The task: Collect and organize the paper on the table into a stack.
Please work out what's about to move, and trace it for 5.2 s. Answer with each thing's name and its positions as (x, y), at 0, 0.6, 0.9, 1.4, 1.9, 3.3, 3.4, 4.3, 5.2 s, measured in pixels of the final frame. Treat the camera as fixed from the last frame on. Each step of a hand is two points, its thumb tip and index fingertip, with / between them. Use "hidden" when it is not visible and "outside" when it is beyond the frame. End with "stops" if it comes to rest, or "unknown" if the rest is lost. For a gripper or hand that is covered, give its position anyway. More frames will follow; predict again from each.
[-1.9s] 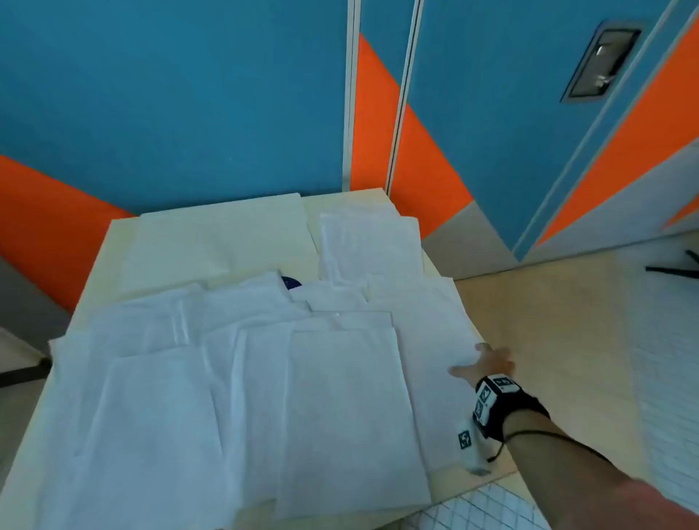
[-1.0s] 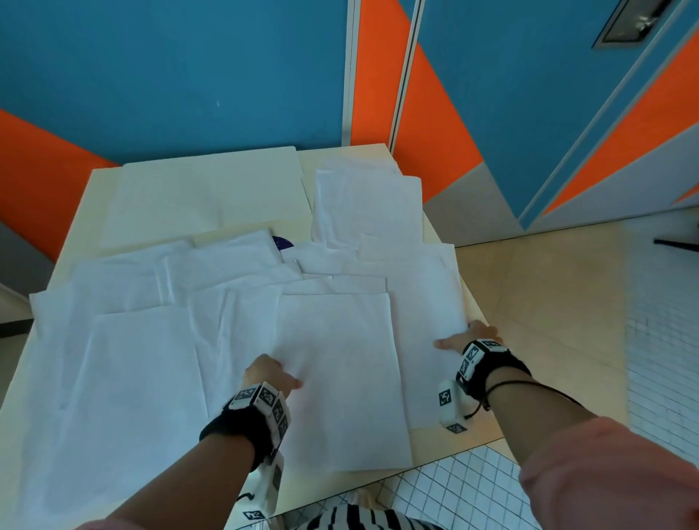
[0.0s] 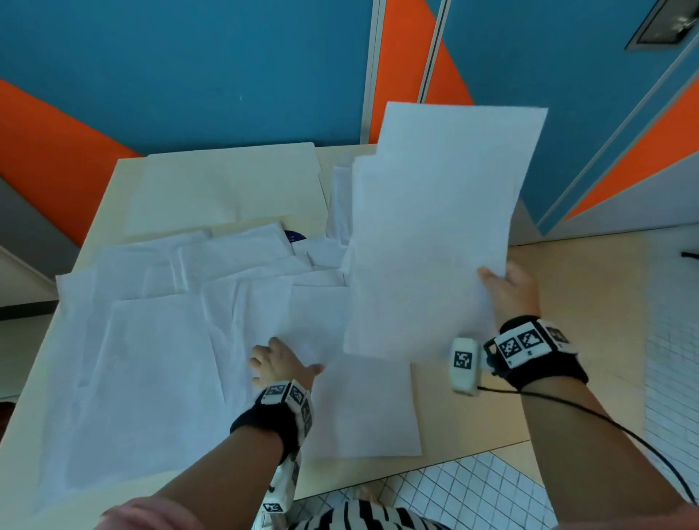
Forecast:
stack of white paper sheets: (437, 235) (383, 364) (377, 358) (338, 345) (277, 336) (225, 318) (226, 309) (235, 351) (279, 329)
left hand: (318, 366)/(276, 354) (312, 361)/(281, 351) (317, 330)/(313, 335) (309, 349)/(307, 345) (229, 356)/(243, 341) (100, 368)/(96, 373) (105, 359)/(95, 371) (91, 309)/(160, 305) (147, 347)/(91, 349)
right hand: (480, 269)/(476, 264) (437, 368)/(433, 365) (429, 365)/(424, 361) (381, 341)/(399, 313) (311, 331)/(311, 311) (328, 272)/(333, 266) (331, 257)/(337, 249) (271, 322)/(274, 310) (327, 317)/(331, 313)

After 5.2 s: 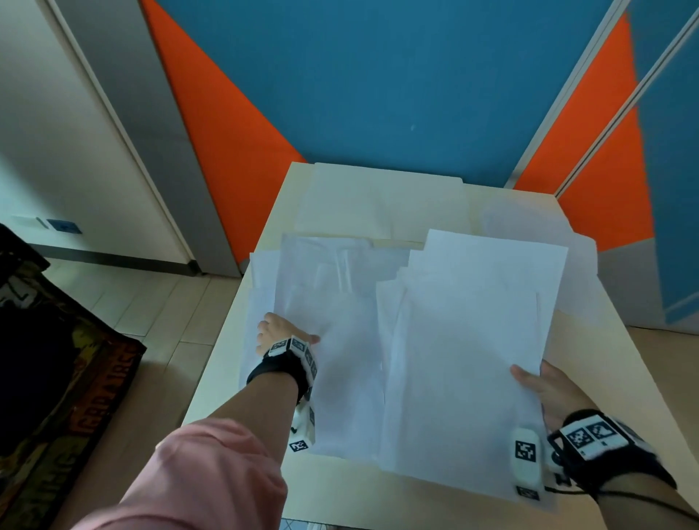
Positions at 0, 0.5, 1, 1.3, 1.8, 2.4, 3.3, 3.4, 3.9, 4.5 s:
stack of white paper sheets: (467, 361) (468, 367) (446, 344) (441, 341) (389, 327) (414, 347) (483, 323) (489, 327) (529, 358) (510, 338)
left hand: (318, 337)/(270, 325) (283, 321)/(285, 316) (217, 305)/(210, 309) (213, 301)/(212, 298) (299, 324)/(298, 316) (368, 323)/(358, 320) (357, 303)/(341, 308) (354, 310)/(324, 310) (369, 310)/(365, 309) (356, 296)/(340, 281)
right hand: (507, 361)/(500, 356) (506, 364)/(503, 362) (490, 350)/(482, 341) (485, 345)/(477, 335) (485, 330)/(476, 317) (516, 316)/(465, 310) (530, 330)/(525, 319) (540, 331)/(535, 323) (589, 365)/(576, 359) (564, 342)/(557, 335)

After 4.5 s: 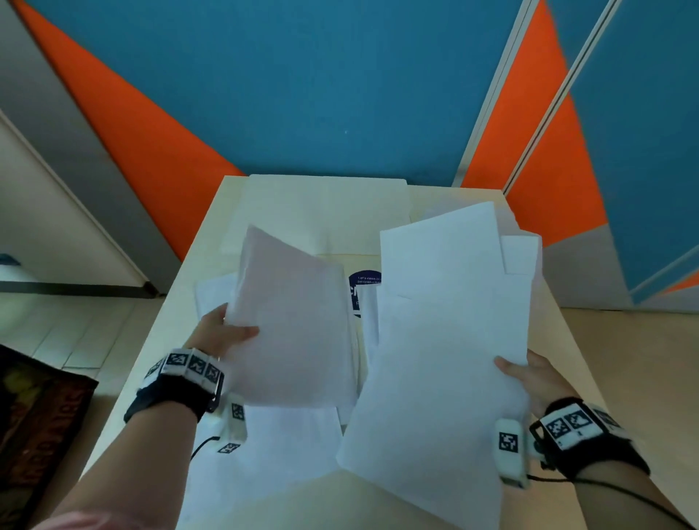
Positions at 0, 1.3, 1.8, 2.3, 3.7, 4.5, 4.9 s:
stack of white paper sheets: (442, 355) (410, 354) (424, 364) (440, 373) (291, 367) (236, 380) (238, 375)
left hand: (264, 330)/(254, 312) (252, 375)/(207, 370) (282, 355)/(228, 346) (259, 338)/(251, 337) (249, 353)/(247, 349) (190, 376)/(189, 371) (190, 372)/(189, 367)
right hand: (494, 357)/(490, 349) (450, 356)/(451, 345) (469, 367)/(466, 355) (482, 375)/(485, 366) (458, 363)/(465, 355) (423, 385)/(446, 357) (428, 334)/(427, 322)

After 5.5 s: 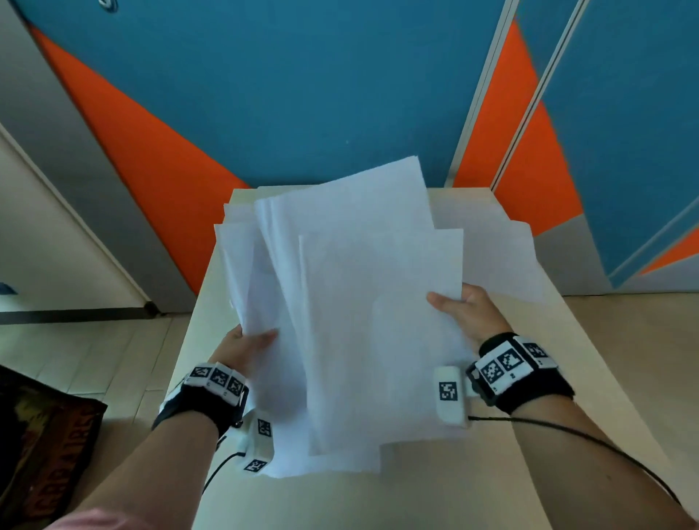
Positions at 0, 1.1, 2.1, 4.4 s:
stack of white paper sheets: (349, 322) (381, 320) (371, 309) (373, 308)
left hand: (276, 332)/(272, 331) (345, 310)/(343, 305) (339, 302)/(336, 297) (345, 307)/(339, 301)
right hand: (427, 295)/(425, 287) (495, 294)/(498, 286) (498, 273)/(512, 269) (490, 265)/(506, 261)

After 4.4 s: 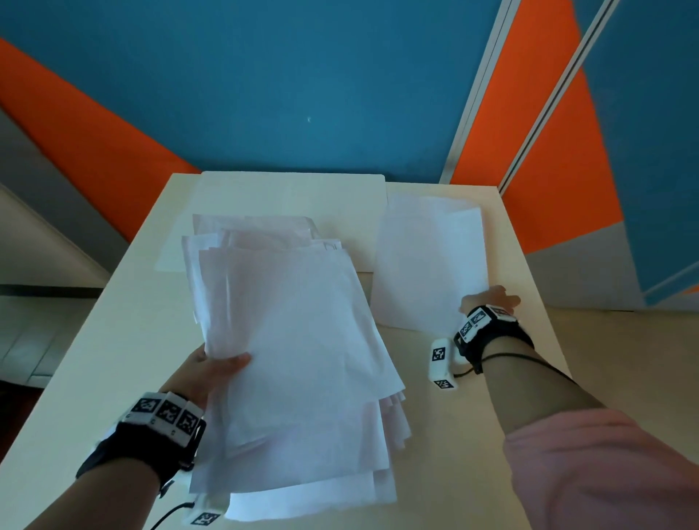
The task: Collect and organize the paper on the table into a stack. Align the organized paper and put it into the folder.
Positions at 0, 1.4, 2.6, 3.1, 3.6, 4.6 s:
stack of white paper sheets: (295, 361) (299, 394) (258, 158) (260, 244) (261, 275) (251, 312)
left hand: (253, 360)/(249, 349) (235, 385)/(239, 372) (217, 291)/(213, 260) (210, 327)/(204, 278) (204, 328)/(200, 279) (181, 301)/(111, 211)
right hand: (471, 304)/(495, 297) (372, 423)/(399, 397) (336, 278)/(367, 258) (322, 323)/(340, 304) (320, 343)/(340, 329) (335, 350)/(361, 301)

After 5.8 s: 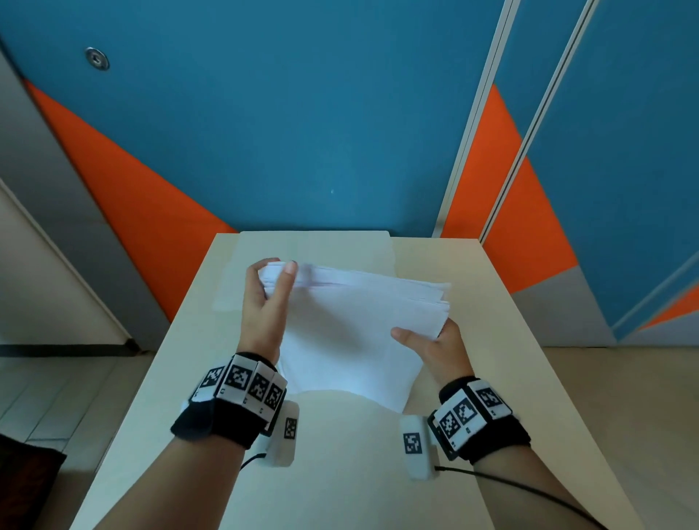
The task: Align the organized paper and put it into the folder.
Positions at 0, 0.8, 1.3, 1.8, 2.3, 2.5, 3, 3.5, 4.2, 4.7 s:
stack of white paper sheets: (352, 331) (355, 337) (361, 328) (334, 305) (364, 329) (353, 373) (356, 371) (362, 369) (362, 368) (350, 335)
left hand: (291, 262)/(288, 259) (310, 282)/(285, 262) (327, 323)/(319, 302) (302, 323)/(298, 313) (270, 330)/(254, 315) (295, 357)/(291, 340) (303, 368)/(297, 353) (303, 342)/(291, 323) (295, 343)/(286, 317) (268, 321)/(273, 309)
right hand: (393, 327)/(403, 309) (411, 296)/(439, 266) (401, 336)/(410, 329) (404, 361)/(402, 372) (432, 353)/(426, 320) (404, 362)/(414, 342) (406, 382)/(416, 363) (436, 367)/(444, 331) (438, 336)/(445, 327) (416, 376)/(419, 367)

